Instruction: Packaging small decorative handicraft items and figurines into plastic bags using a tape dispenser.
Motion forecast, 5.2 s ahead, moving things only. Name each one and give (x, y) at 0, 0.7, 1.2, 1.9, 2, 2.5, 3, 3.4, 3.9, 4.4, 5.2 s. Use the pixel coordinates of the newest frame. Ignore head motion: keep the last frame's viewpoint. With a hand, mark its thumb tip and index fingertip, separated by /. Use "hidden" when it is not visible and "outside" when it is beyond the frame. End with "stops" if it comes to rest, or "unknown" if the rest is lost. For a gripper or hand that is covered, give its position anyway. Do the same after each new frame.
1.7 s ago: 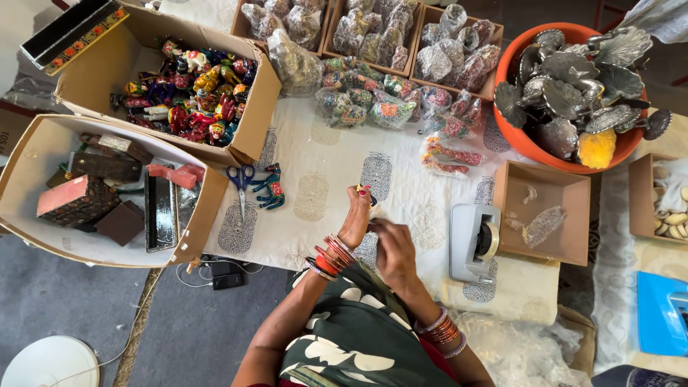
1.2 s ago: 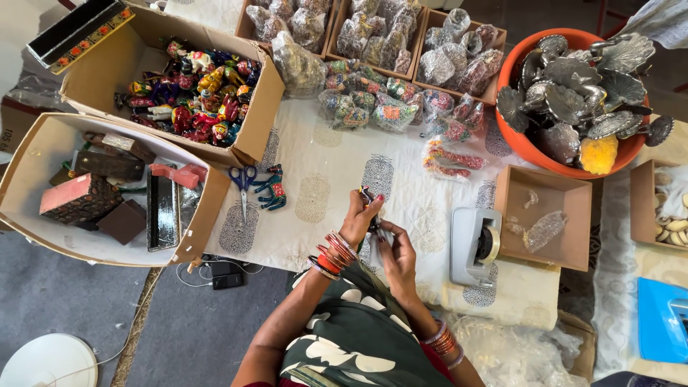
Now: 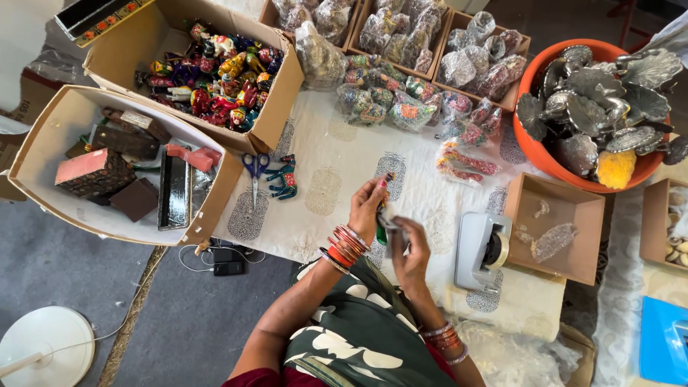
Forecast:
painted peacock figurine: (383, 211) (396, 227) (394, 216) (392, 233) (390, 232) (396, 234) (392, 221) (374, 205) (382, 209) (388, 241) (377, 204)
small white wiping cloth: (389, 225) (412, 210) (397, 221) (396, 208) (394, 205) (401, 210) (389, 230) (371, 248) (381, 235) (394, 220) (372, 242)
left hand: (381, 185)/(389, 179) (400, 203)/(407, 198) (389, 199)/(396, 194) (390, 209)/(398, 201) (387, 206)/(394, 200) (395, 203)/(401, 202) (392, 204)/(393, 204) (370, 180)/(372, 186) (378, 187)/(379, 192) (388, 205)/(391, 205) (371, 184)/(375, 191)
right hand: (394, 235)/(393, 221) (418, 212)/(419, 202) (402, 222)/(399, 213) (404, 220)/(402, 212) (407, 220)/(406, 211) (413, 221)/(411, 211) (398, 232)/(390, 222) (384, 256)/(377, 248) (395, 248)/(389, 239) (408, 229)/(405, 218) (384, 250)/(378, 242)

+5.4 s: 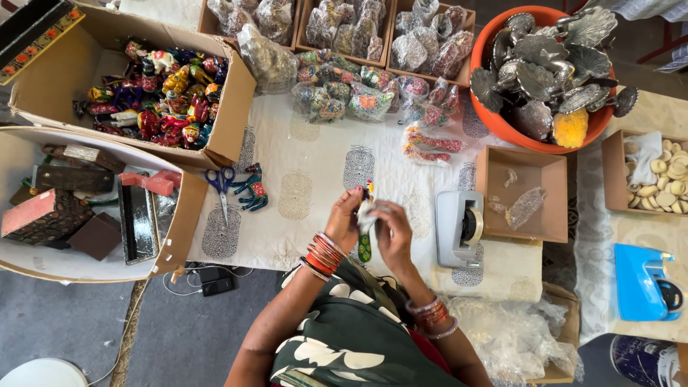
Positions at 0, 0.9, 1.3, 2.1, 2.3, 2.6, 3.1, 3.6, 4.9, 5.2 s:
painted peacock figurine: (365, 232) (357, 200) (357, 200) (371, 227) (363, 202) (365, 226) (362, 227) (360, 231) (356, 215) (356, 221)
small white wiping cloth: (365, 216) (352, 220) (356, 221) (376, 203) (358, 219) (377, 204) (371, 205) (366, 209) (368, 198) (356, 202)
left hand: (358, 190)/(359, 195) (345, 186)/(355, 185) (345, 187)/(353, 188) (364, 204)/(370, 198) (354, 199)/(361, 189) (361, 203)/(368, 195) (356, 201)/(363, 193) (354, 199)/(361, 189) (344, 188)/(359, 181) (340, 187)/(363, 182)
right hand: (375, 219)/(368, 213) (371, 230)/(362, 219) (371, 231)/(358, 224) (393, 212)/(381, 198) (379, 228)/(367, 216) (394, 210)/(382, 197) (385, 212)/(374, 203) (380, 219)/(368, 208) (379, 213)/(373, 190) (371, 220)/(357, 198)

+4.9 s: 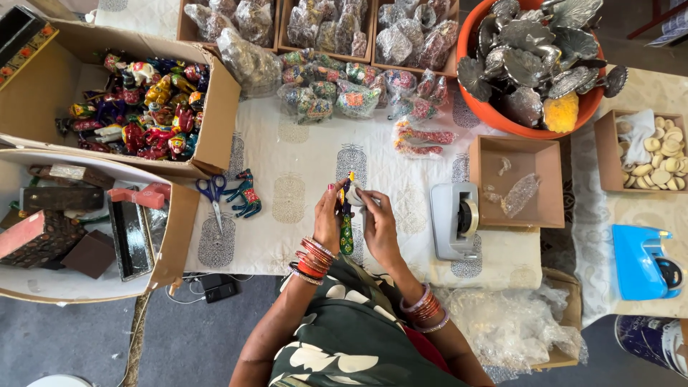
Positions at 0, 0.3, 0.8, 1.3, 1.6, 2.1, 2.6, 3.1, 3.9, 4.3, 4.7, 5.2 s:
painted peacock figurine: (345, 215) (345, 221) (347, 219) (330, 200) (355, 222) (342, 198) (335, 200) (343, 195) (341, 212) (342, 214) (339, 199) (345, 208)
small white wiping cloth: (356, 197) (343, 202) (347, 197) (336, 232) (354, 195) (346, 218) (337, 240) (339, 216) (351, 220) (351, 213) (340, 217) (346, 213)
left hand: (331, 189)/(346, 181) (327, 188)/(350, 182) (320, 191)/(343, 181) (326, 187)/(323, 173) (342, 195)/(351, 192) (337, 187)/(339, 181) (324, 187)/(331, 179) (334, 186)/(343, 177) (327, 189)/(347, 187) (330, 191)/(343, 190) (325, 192)/(334, 186) (331, 195)/(335, 188)
right hand: (368, 211)/(360, 189) (360, 219)/(344, 198) (361, 210)/(351, 191) (358, 254)/(338, 233) (371, 215)/(355, 194) (363, 232)/(341, 223) (360, 255)/(341, 241) (363, 235)/(345, 214) (359, 233)/(349, 211) (358, 227)/(346, 208) (353, 233)/(344, 225) (354, 222)/(349, 211)

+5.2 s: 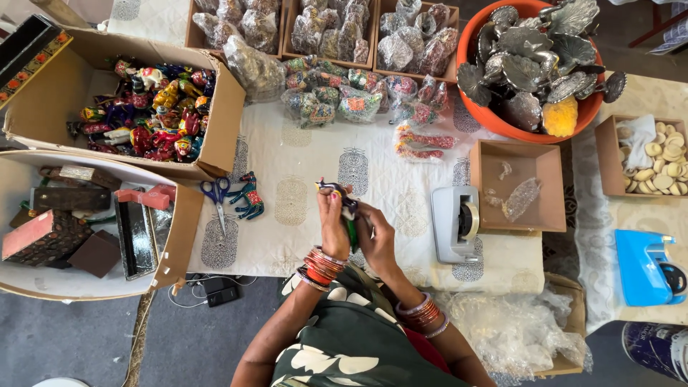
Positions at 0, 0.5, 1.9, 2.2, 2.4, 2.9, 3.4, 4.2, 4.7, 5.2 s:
painted peacock figurine: (347, 209) (347, 205) (335, 203) (357, 215) (354, 220) (358, 196) (352, 196) (364, 205) stops
small white wiping cloth: (348, 214) (348, 214) (342, 223) (362, 199) (353, 203) (361, 204) (360, 206) (373, 187) (358, 191) (366, 188)
left hand: (334, 196)/(338, 188) (332, 195)/(337, 190) (320, 186)/(339, 179) (341, 198)/(355, 192) (340, 197)/(353, 189) (356, 202)/(356, 184) (351, 201)/(353, 183) (363, 207)/(364, 190) stops
right hand: (357, 223)/(352, 211) (357, 222)/(354, 209) (359, 234)/(350, 221) (370, 211)/(364, 197) (368, 216)/(361, 203) (373, 213)/(365, 200) (369, 215)/(362, 205) (380, 205)/(374, 193) (369, 211)/(362, 202) (377, 203)/(368, 194)

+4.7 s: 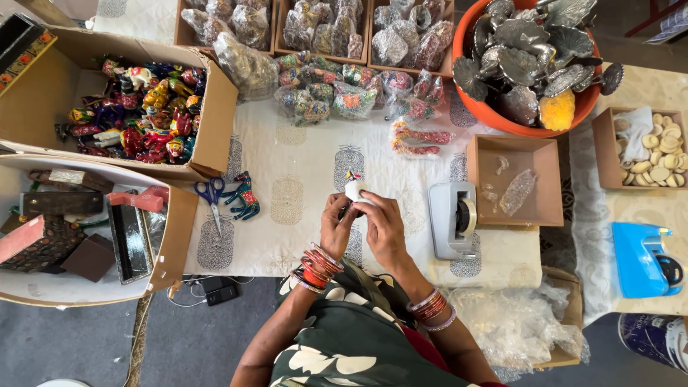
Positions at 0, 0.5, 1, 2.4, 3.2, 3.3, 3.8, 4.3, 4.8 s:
painted peacock figurine: (354, 204) (356, 206) (349, 201) (348, 196) (341, 199) (352, 210) (336, 192) (326, 194) (343, 198)
small white wiping cloth: (354, 190) (361, 188) (355, 194) (352, 205) (348, 212) (357, 196) (356, 229) (343, 242) (341, 217)
left hand: (358, 205)/(358, 195) (359, 207)/(359, 195) (351, 202)/(351, 184) (343, 204)/(349, 189) (336, 192)/(336, 185) (343, 196)/(344, 188) (328, 184)/(331, 181) (314, 188)/(318, 176) (331, 189)/(345, 193)
right hand: (365, 210)/(358, 202) (373, 202)/(364, 194) (364, 214)/(356, 204) (369, 214)/(359, 212) (357, 227)/(350, 214) (365, 211)/(358, 198) (362, 237)/(354, 230) (352, 244)/(342, 238) (360, 228)/(350, 217)

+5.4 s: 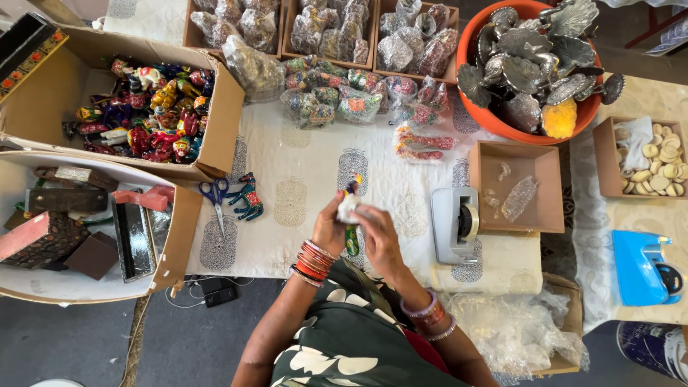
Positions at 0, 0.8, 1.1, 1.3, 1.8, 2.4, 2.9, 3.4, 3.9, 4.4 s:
painted peacock figurine: (350, 220) (336, 197) (356, 221) (342, 199) (352, 223) (354, 197) (360, 193) (356, 220) (340, 201) (349, 201)
small white wiping cloth: (348, 210) (340, 239) (364, 198) (338, 231) (351, 209) (346, 211) (351, 204) (353, 202) (343, 231) (349, 218)
left hand: (338, 193)/(349, 194) (322, 183)/(336, 188) (345, 197)/(357, 198) (329, 187)/(342, 187) (341, 194)/(350, 194) (346, 199)/(351, 186) (356, 204)/(353, 187) (347, 199)/(350, 186) (332, 193)/(337, 184) (339, 196)/(345, 186)
right hand: (364, 223)/(358, 208) (353, 250)/(342, 243) (380, 209)/(370, 197) (356, 241)/(343, 235) (368, 221)/(358, 211) (359, 224)/(348, 214) (360, 218)/(351, 207) (365, 217)/(353, 204) (359, 247)/(347, 236) (365, 233)/(354, 220)

